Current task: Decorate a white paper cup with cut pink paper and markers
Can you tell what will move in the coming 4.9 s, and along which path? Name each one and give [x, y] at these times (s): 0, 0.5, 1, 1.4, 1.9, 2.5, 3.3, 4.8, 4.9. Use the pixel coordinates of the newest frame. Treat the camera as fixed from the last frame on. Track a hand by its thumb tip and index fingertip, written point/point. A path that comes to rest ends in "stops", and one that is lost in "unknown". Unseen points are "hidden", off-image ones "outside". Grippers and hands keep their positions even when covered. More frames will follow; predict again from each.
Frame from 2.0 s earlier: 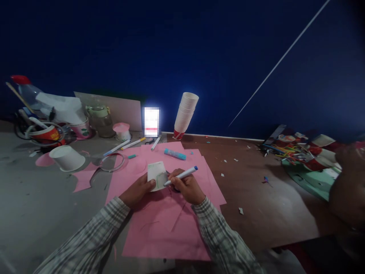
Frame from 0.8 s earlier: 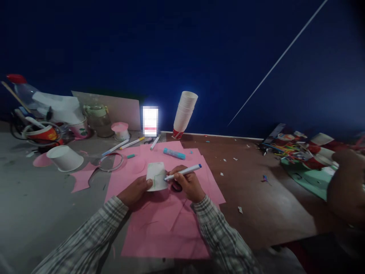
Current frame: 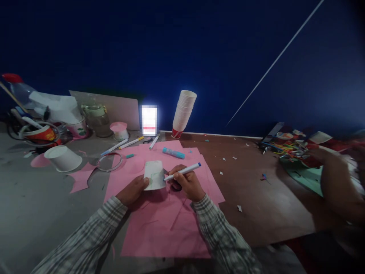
left hand: [150, 177]/[154, 190] [153, 178]/[159, 184] [153, 178]/[162, 181] [153, 177]/[162, 179] [155, 178]/[163, 177] [155, 178]/[163, 176] [156, 179]/[165, 175] [159, 180]/[163, 178] [159, 180]/[163, 178]

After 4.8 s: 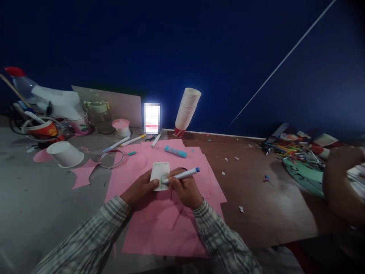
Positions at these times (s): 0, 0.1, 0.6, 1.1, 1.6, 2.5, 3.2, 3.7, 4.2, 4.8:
white marker with blue end: [181, 176] [183, 173] [185, 173] [186, 171] [183, 173] [186, 170] [181, 174] [181, 175] [184, 175] [181, 178]

